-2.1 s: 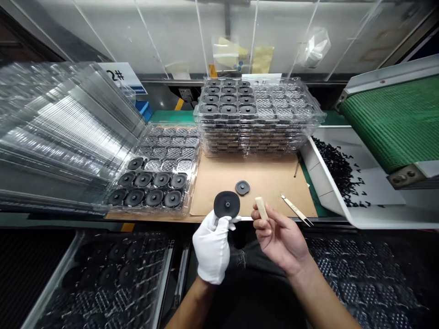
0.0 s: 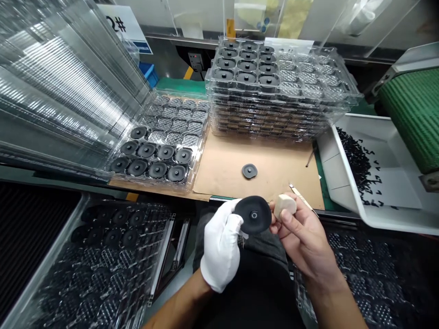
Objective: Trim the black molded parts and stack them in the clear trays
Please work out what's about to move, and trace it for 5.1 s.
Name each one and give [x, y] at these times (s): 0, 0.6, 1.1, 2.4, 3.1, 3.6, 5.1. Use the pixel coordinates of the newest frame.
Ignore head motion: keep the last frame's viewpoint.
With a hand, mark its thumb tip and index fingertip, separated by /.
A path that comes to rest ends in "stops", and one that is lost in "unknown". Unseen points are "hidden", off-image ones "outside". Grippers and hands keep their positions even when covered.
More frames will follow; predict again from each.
black molded disc: [253, 215] [255, 214] [261, 214] [262, 212] [262, 211] [264, 228] hidden
cream wedge-shaped rubbing block: [285, 207] [284, 213] [294, 219] [282, 200] [279, 193] [280, 202] outside
left hand: [237, 213]/[250, 202] [239, 202]/[255, 194] [244, 202]/[261, 201] [256, 219]/[264, 216] [259, 228]/[267, 228] [263, 256]/[274, 252] [246, 183]/[241, 180]
right hand: [281, 212]/[280, 202] [266, 224]/[278, 214] [274, 230]/[287, 220] [273, 204]/[279, 200] [271, 196]/[275, 195] [269, 204]/[273, 205] outside

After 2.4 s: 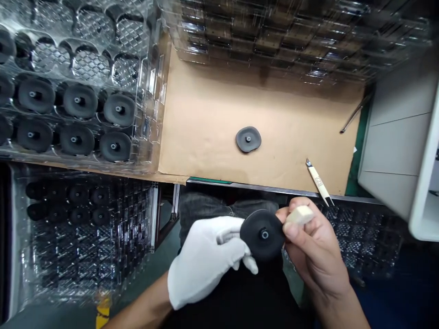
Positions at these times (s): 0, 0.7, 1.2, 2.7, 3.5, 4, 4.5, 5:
black molded disc: [263, 235] [263, 239] [263, 278] hidden hidden hidden hidden hidden
black molded disc: [248, 140] [248, 140] [248, 140] [248, 140] [265, 201] [243, 247] [215, 235] [217, 231]
cream wedge-shaped rubbing block: [300, 217] [300, 210] [303, 244] outside [325, 216] [296, 255] [275, 273] [242, 290]
left hand: [250, 248]/[266, 248] [254, 265]/[268, 275] [257, 314]/[275, 306] [240, 164]/[231, 155] [257, 207]/[275, 177] [242, 264]/[241, 229] [223, 254]/[224, 246] [217, 248]/[221, 244]
right hand: [285, 226]/[292, 210] [285, 218]/[289, 206] [282, 255]/[285, 234] outside [307, 224]/[301, 201] [266, 272]/[277, 233] [258, 287]/[267, 260] [250, 286]/[237, 298]

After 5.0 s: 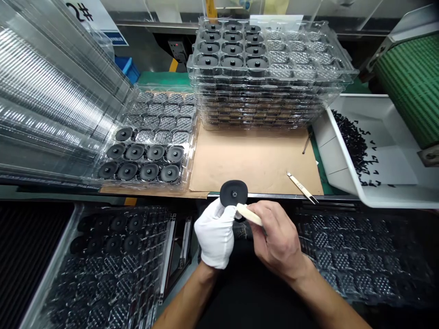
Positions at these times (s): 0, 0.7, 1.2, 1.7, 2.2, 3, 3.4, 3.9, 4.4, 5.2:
black molded disc: [234, 194] [243, 200] [246, 205] [248, 207] [251, 221] [247, 215] [240, 191] [242, 186] [244, 187] [251, 195]
cream wedge-shaped rubbing block: [250, 215] [262, 197] [266, 205] [268, 208] [268, 213] [266, 210] [256, 208] [261, 202] [263, 201] [271, 193]
left hand: [235, 204]/[236, 202] [242, 209]/[243, 199] [239, 210]/[243, 200] [238, 211]/[244, 201] [239, 211]/[250, 210] [236, 204]/[246, 203] [227, 191]/[234, 186] [238, 193]/[241, 192] [239, 196]/[242, 192] [247, 202]/[252, 199]
right hand: [255, 220]/[246, 210] [270, 203]/[260, 194] [274, 209]/[263, 202] [275, 211]/[264, 206] [280, 216]/[262, 211] [282, 212]/[261, 209] [263, 214]/[251, 208] [270, 205]/[258, 196] [271, 208]/[261, 198] [281, 200]/[270, 191]

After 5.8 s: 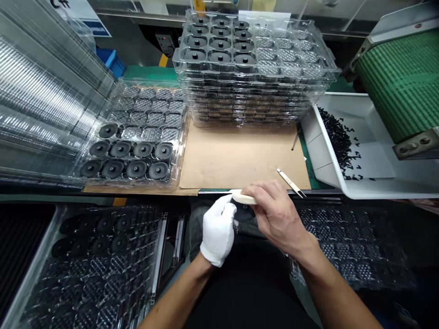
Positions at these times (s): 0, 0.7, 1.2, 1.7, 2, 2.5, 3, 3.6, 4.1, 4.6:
black molded disc: [244, 209] [245, 199] [238, 191] [239, 193] [235, 190] [240, 188] [244, 195] [233, 200] [237, 200] [239, 197]
cream wedge-shaped rubbing block: [244, 197] [259, 190] [255, 199] [253, 187] [261, 170] [256, 165] stops
left hand: [231, 204]/[239, 193] [237, 200]/[241, 192] [234, 196]/[237, 192] [234, 199]/[237, 193] [230, 198]/[235, 193] [238, 196]/[239, 192] [242, 202]/[239, 197] [245, 202]/[231, 178] [248, 210]/[240, 185] [247, 205]/[246, 186]
right hand: [258, 201]/[245, 196] [267, 196]/[258, 189] [255, 206]/[250, 197] [255, 198]/[248, 191] [257, 172]/[260, 168] [257, 190]/[248, 177] [260, 197]/[252, 183] [245, 203]/[241, 193] [245, 202]/[243, 194] [247, 198]/[245, 191]

